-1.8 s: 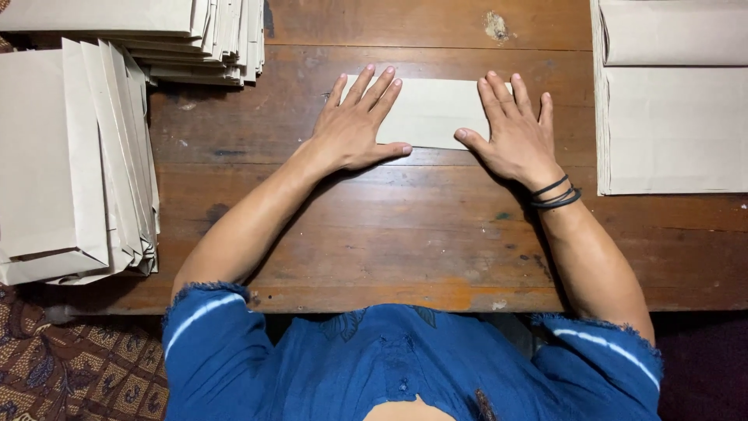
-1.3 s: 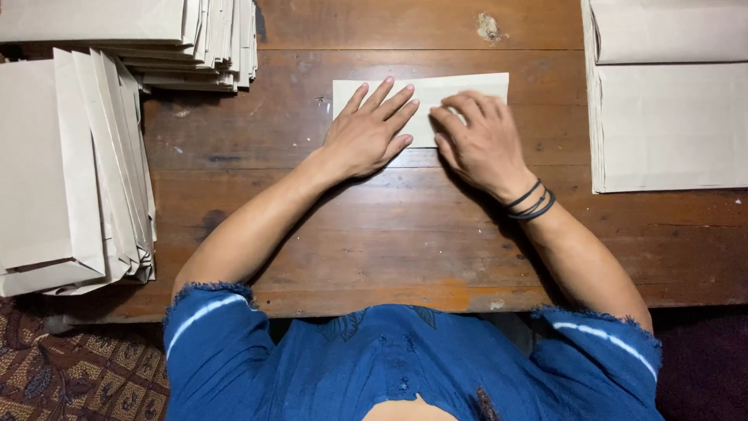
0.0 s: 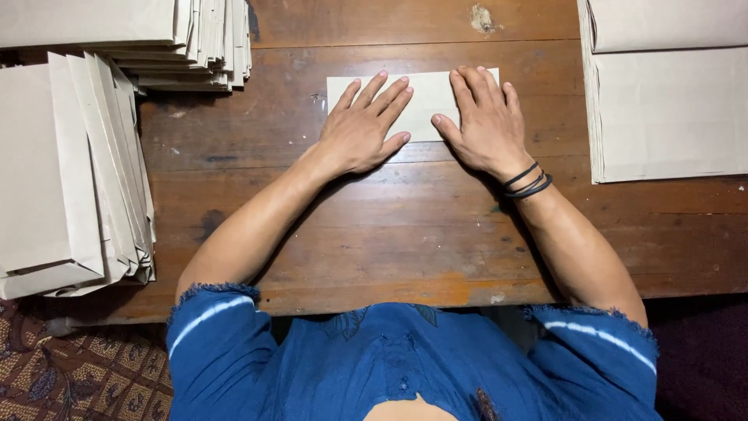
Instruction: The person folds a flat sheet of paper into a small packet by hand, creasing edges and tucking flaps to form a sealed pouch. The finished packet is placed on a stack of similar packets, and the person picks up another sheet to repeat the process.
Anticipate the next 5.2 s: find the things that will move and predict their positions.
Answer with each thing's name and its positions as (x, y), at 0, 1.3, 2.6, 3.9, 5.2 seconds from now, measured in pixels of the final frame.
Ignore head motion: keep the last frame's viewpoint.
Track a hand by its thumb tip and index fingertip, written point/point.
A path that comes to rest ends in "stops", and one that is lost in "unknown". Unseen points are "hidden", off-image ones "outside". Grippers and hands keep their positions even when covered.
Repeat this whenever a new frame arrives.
left hand: (409, 135)/(410, 89) (418, 159)/(421, 99) (437, 178)/(460, 131) (346, 182)/(355, 144) (359, 85)/(353, 74)
right hand: (436, 115)/(453, 74) (453, 173)/(471, 120) (465, 171)/(470, 129) (463, 166)/(471, 129) (448, 84)/(453, 53)

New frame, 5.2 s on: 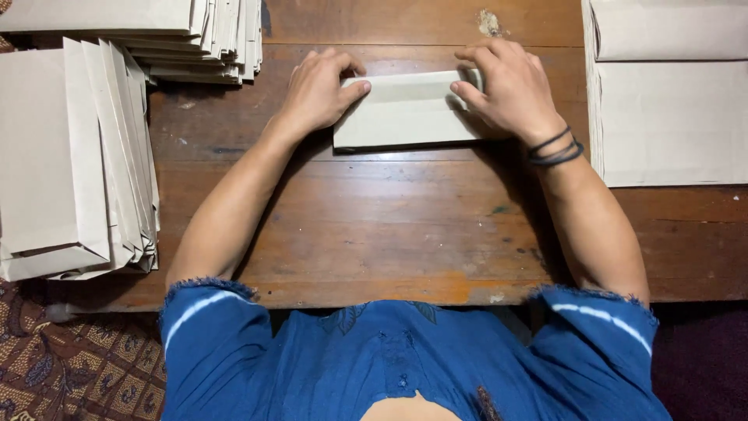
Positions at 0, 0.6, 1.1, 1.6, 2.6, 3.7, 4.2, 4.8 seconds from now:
folded beige paper packet: (415, 109) (447, 33) (442, 90) (429, 99) (429, 99) (430, 95) (428, 93) (435, 84)
left hand: (368, 84)/(362, 74) (397, 52)/(369, 16) (375, 101)/(387, 104) (390, 146)/(387, 111) (406, 138)/(413, 91) (383, 114)/(385, 64) (353, 68)/(343, 72) (358, 69)/(342, 18)

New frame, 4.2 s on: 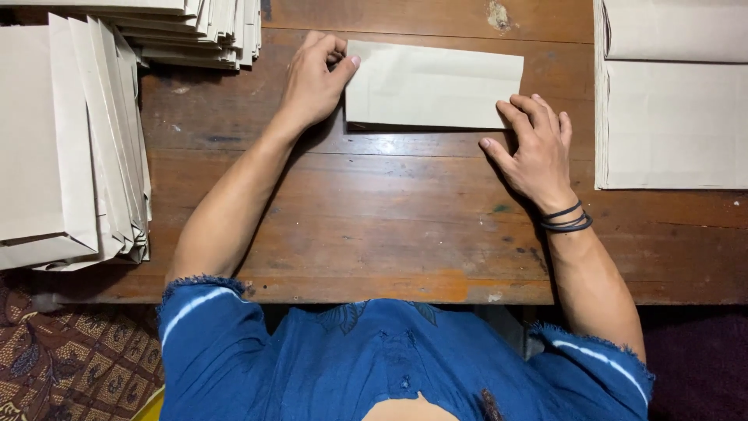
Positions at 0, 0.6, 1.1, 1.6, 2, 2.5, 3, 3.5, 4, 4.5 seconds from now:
folded beige paper packet: (432, 87) (440, 78) (461, 98) (489, 98) (481, 92) (474, 58) (472, 70) (449, 84) (458, 79) (423, 65)
left hand: (355, 58)/(345, 62) (361, 59)/(345, 4) (358, 69)/(366, 38) (405, 111)/(402, 52) (445, 103)/(457, 64) (455, 50)/(456, 35) (451, 53)/(449, 25) (448, 57)/(437, 25) (442, 66)/(447, 43) outside
right hand: (485, 142)/(501, 105) (518, 135)/(536, 81) (532, 117)/(580, 71) (566, 104)/(586, 86) (545, 64)/(573, 45) (548, 16)/outside (529, 39)/(553, 41) (504, 56)/(524, 50) (514, 51)/(527, 50) (466, 71)/(481, 53)

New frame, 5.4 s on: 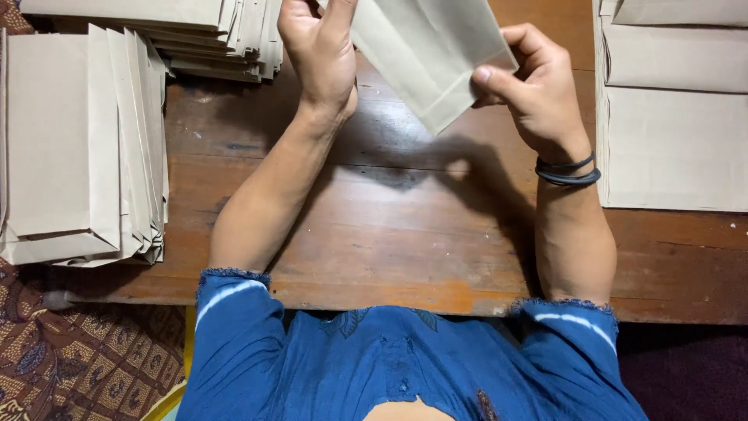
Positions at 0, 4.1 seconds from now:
right hand: (476, 70)/(486, 51) (499, 37)/(499, 24)

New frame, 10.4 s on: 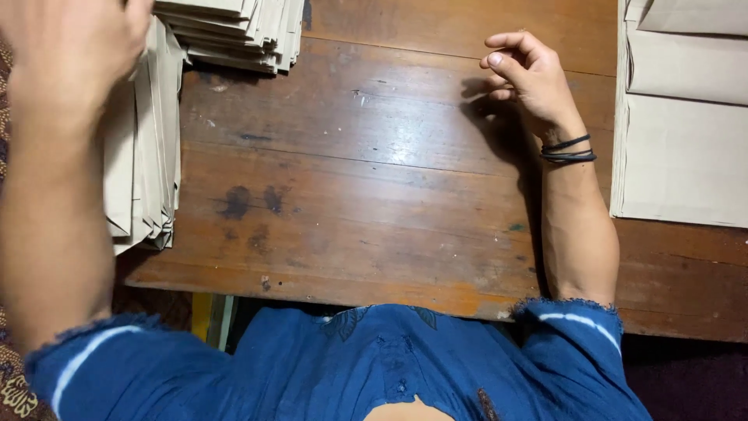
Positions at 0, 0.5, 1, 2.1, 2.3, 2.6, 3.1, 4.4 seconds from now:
beige paper packet with open flaps: (117, 152) (72, 133) hidden (426, 188) (427, 184) (431, 183) (436, 184) (448, 167)
right hand: (490, 59)/(490, 47) (487, 62)/(488, 49) (498, 60)/(498, 48) (434, 163)/(439, 140) (444, 149)/(446, 135) (452, 134)/(451, 131) (450, 134)/(449, 130) (465, 121)/(469, 118)

